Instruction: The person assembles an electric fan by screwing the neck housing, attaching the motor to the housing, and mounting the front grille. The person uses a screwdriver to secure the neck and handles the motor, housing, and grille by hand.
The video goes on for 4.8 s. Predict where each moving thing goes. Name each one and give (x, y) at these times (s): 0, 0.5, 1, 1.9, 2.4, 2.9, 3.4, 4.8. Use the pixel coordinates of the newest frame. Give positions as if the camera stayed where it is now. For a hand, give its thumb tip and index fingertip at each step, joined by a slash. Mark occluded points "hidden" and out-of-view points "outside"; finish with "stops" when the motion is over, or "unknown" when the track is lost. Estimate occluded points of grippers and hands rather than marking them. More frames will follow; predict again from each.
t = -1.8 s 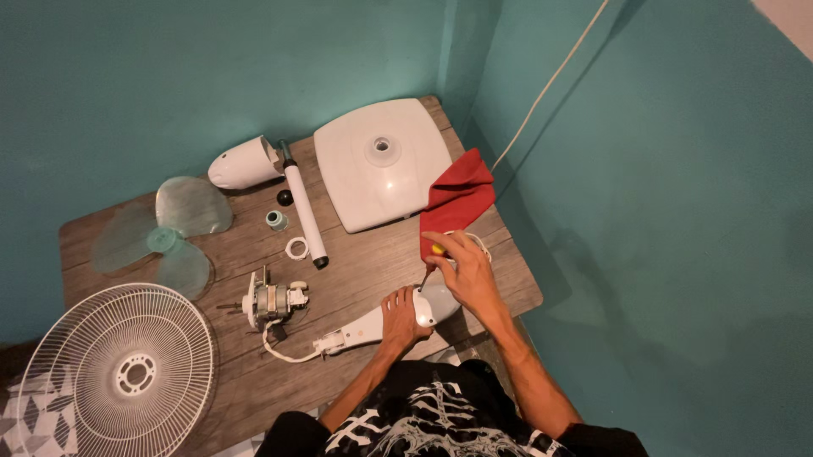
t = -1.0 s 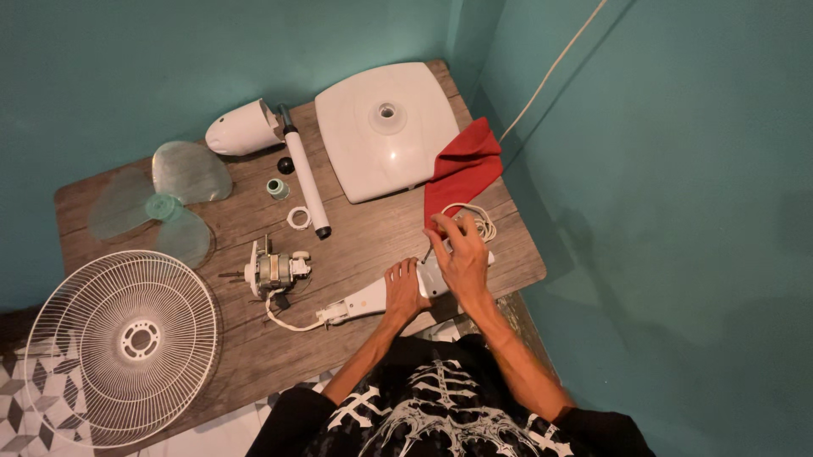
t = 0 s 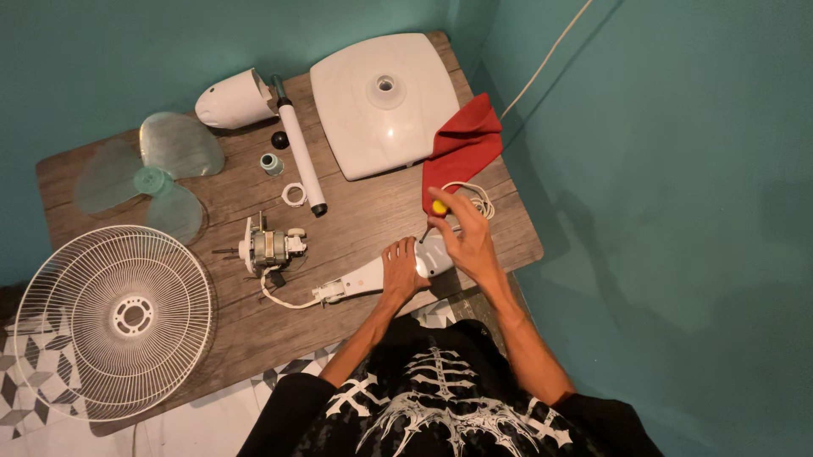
red and yellow screwdriver: (433, 217) (432, 219) (434, 221) (439, 223) (451, 217) (412, 237) (396, 237) (432, 233)
long white fan neck housing: (398, 268) (398, 269) (400, 272) (402, 274) (414, 270) (414, 265) (411, 255) (419, 249)
left hand: (428, 284)/(413, 237) (429, 284)/(413, 239) (433, 285)/(414, 241) (428, 287)/(413, 241) (387, 300)/(376, 265) (370, 289)/(361, 265) (373, 270)/(368, 245) (372, 269)/(369, 243)
right hand: (433, 221)/(433, 191) (438, 221)/(426, 193) (440, 220)/(433, 191) (434, 219)/(445, 198) (455, 212)/(466, 188) (423, 230)/(437, 204) (405, 234)/(417, 208) (445, 228)/(459, 203)

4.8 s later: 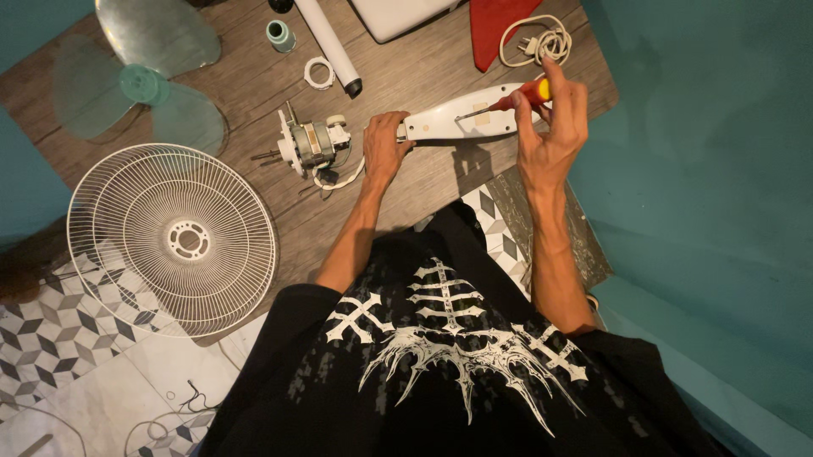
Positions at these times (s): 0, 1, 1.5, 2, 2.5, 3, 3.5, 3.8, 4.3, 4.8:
red and yellow screwdriver: (503, 104) (494, 106) (472, 98) (466, 90) (482, 82) (482, 84) (486, 82) (479, 85) stops
long white fan neck housing: (467, 116) (467, 118) (453, 120) stops
left hand: (414, 146)/(407, 115) (420, 144)/(414, 113) (428, 143)/(426, 105) stops
right hand: (520, 95)/(545, 57) (483, 95)/(511, 65) (472, 101)/(481, 45) (451, 86)/(469, 52) (487, 72)/(508, 43) (489, 81)/(496, 46) (501, 75)/(518, 43) (481, 70)/(504, 55) (481, 89)/(487, 50) (470, 82)/(490, 54)

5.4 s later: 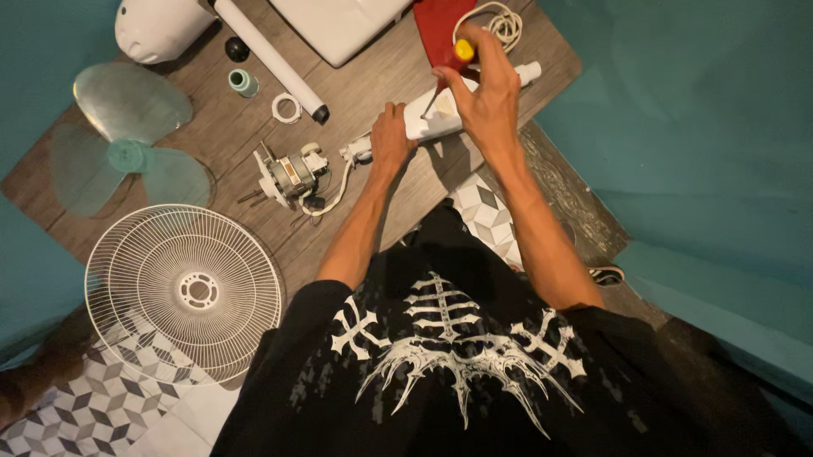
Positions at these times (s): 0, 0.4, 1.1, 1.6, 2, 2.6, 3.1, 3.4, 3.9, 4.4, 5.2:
red and yellow screwdriver: (445, 79) (436, 85) (428, 83) (438, 71) (503, 63) (540, 70) (557, 45) (532, 48) (503, 49) (464, 84) (460, 53)
long white fan neck housing: (436, 112) (436, 113) (435, 114) (438, 110) (410, 126) (429, 135) stops
left hand: (414, 140)/(404, 105) (414, 141)/(404, 106) (412, 142)/(404, 106) (414, 142)/(404, 97) (437, 144)/(419, 90) (448, 139)/(434, 98) (451, 148)/(429, 101) (469, 152)/(435, 96) (476, 152)/(437, 100) (474, 150)/(438, 98) (468, 143)/(437, 97)
right hand: (436, 66)/(455, 30) (438, 79)/(437, 46) (426, 81)/(420, 39) (444, 58)/(452, 18) (530, 28)/outside (553, 26)/outside outside (560, 9)/outside (524, 23)/outside (457, 88)/(461, 57) (465, 50)/(445, 3)

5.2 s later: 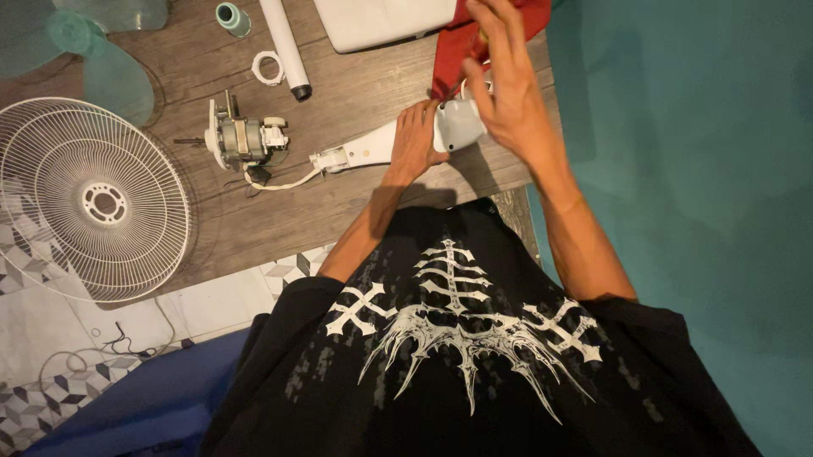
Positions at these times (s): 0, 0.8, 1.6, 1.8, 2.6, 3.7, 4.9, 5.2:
red and yellow screwdriver: (467, 66) (458, 81) (449, 72) (441, 76) (491, 61) (457, 72) (475, 66) (489, 70)
long white fan neck housing: (415, 136) (416, 138) (415, 138) (415, 138) (417, 135) (403, 133) (445, 116) (477, 126)
left hand: (446, 158)/(434, 102) (446, 156)/(438, 103) (449, 157)/(437, 103) (449, 155)/(437, 102) (441, 160)/(433, 94) (426, 134)/(409, 108) (376, 135)/(366, 122) (361, 140)/(353, 129)
right hand: (473, 66)/(472, 9) (460, 62)/(478, 32) (453, 63)/(462, 27) (460, 75)/(457, 35) (545, 35)/outside (524, 31)/(533, 30) (505, 51)/(519, 36) (449, 89)/(447, 74)

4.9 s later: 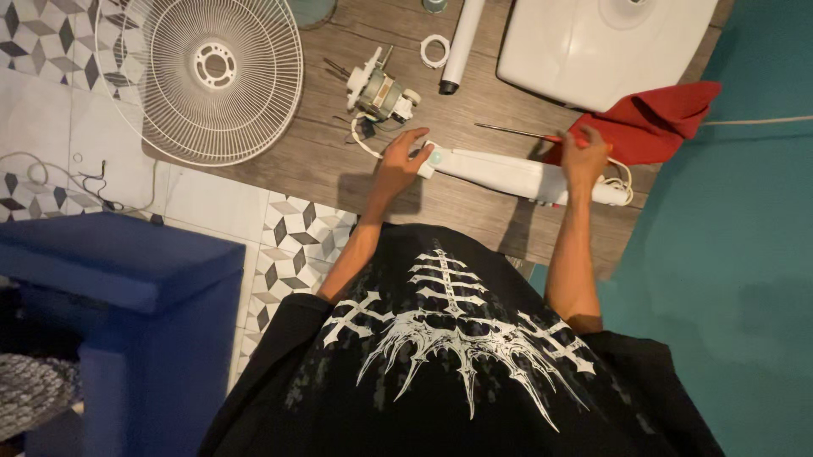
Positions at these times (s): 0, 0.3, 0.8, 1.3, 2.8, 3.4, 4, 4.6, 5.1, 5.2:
red and yellow screwdriver: (549, 137) (576, 155) stops
long white fan neck housing: (521, 176) (544, 194) stops
metal fan motor: (381, 93) (381, 93) (407, 125) (399, 119) (380, 124) (350, 116) (358, 125) (366, 112) (371, 103) (372, 103)
left hand: (430, 147)/(426, 130) (412, 142)/(408, 128) (391, 138)/(390, 128) (397, 116)/(396, 105) (384, 128)/(390, 120) (373, 112)/(395, 114) (378, 113)/(382, 103) (374, 108)/(377, 103) (375, 114)/(369, 114) (376, 115)/(369, 114)
right hand: (565, 131)/(582, 125) (508, 139)/(512, 125) (431, 132)/(464, 112) (402, 127)/(446, 109) (420, 149)/(447, 139) (388, 147)/(417, 130) (416, 160)/(424, 145) (479, 35)/(490, 28) unknown

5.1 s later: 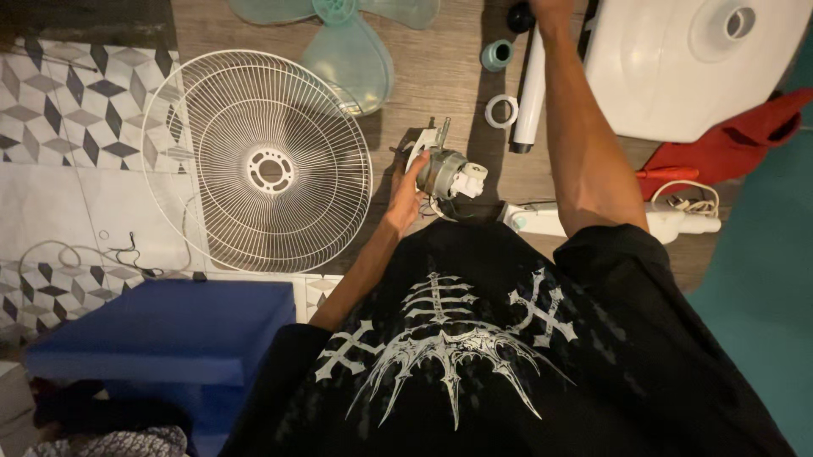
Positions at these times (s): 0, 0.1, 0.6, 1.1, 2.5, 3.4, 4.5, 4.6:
white dome-shaped motor cover: hidden hidden (514, 44) (453, 81) (448, 87) (555, 152) (495, 174) (494, 174)
left hand: (423, 155)/(413, 150) (424, 156)/(413, 151) (417, 158)/(418, 151) (424, 166)/(417, 158) (414, 167)/(426, 164) (432, 165)/(422, 151) stops

